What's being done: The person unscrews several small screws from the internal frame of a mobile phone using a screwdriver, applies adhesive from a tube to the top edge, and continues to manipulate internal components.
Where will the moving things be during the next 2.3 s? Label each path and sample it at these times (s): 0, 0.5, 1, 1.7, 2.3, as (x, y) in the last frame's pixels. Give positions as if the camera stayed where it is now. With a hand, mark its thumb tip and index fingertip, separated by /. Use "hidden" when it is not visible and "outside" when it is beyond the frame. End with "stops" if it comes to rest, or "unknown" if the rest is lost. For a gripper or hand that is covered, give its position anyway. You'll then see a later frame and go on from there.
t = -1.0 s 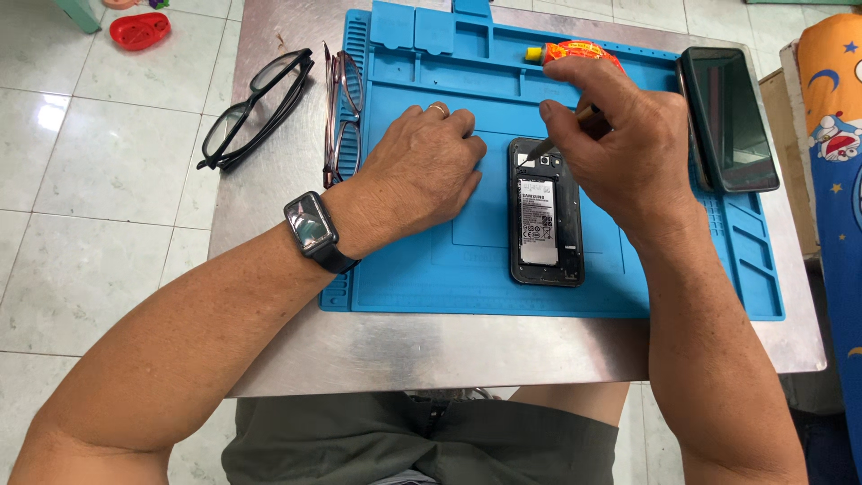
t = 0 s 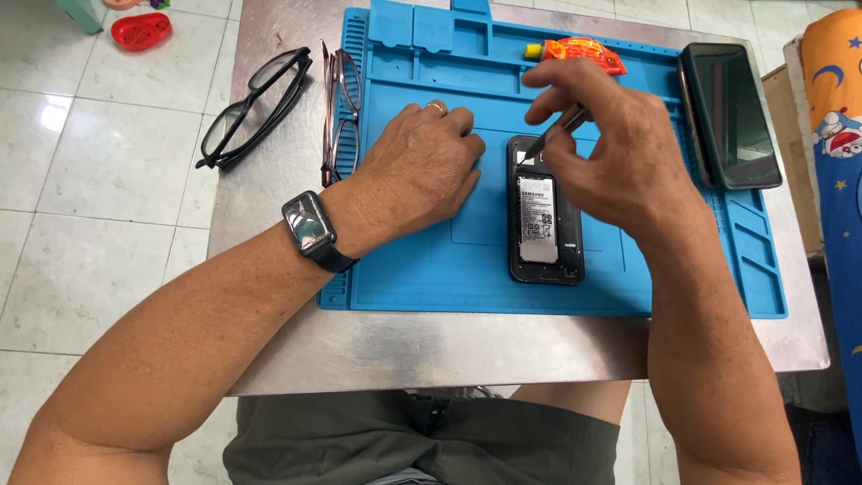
right hand: (562, 129)/(528, 80) (565, 117)/(543, 60) (544, 104)/(540, 77) (552, 106)/(543, 78) (562, 114)/(544, 82)

